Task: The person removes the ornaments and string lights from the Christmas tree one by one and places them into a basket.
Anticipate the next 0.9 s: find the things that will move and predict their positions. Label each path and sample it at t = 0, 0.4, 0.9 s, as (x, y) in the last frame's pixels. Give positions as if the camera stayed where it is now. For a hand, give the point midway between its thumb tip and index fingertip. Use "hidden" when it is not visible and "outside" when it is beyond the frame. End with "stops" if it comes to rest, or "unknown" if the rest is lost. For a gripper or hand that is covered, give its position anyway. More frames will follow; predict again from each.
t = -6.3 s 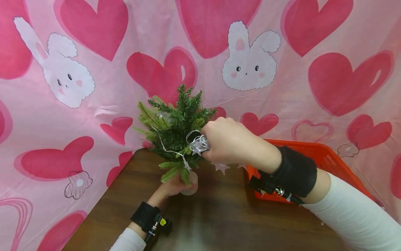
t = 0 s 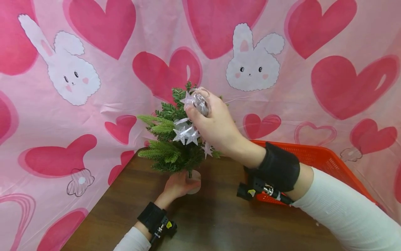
star string lights: (195, 117) (200, 113) (212, 107)
right hand: (186, 102) (190, 100) (201, 90)

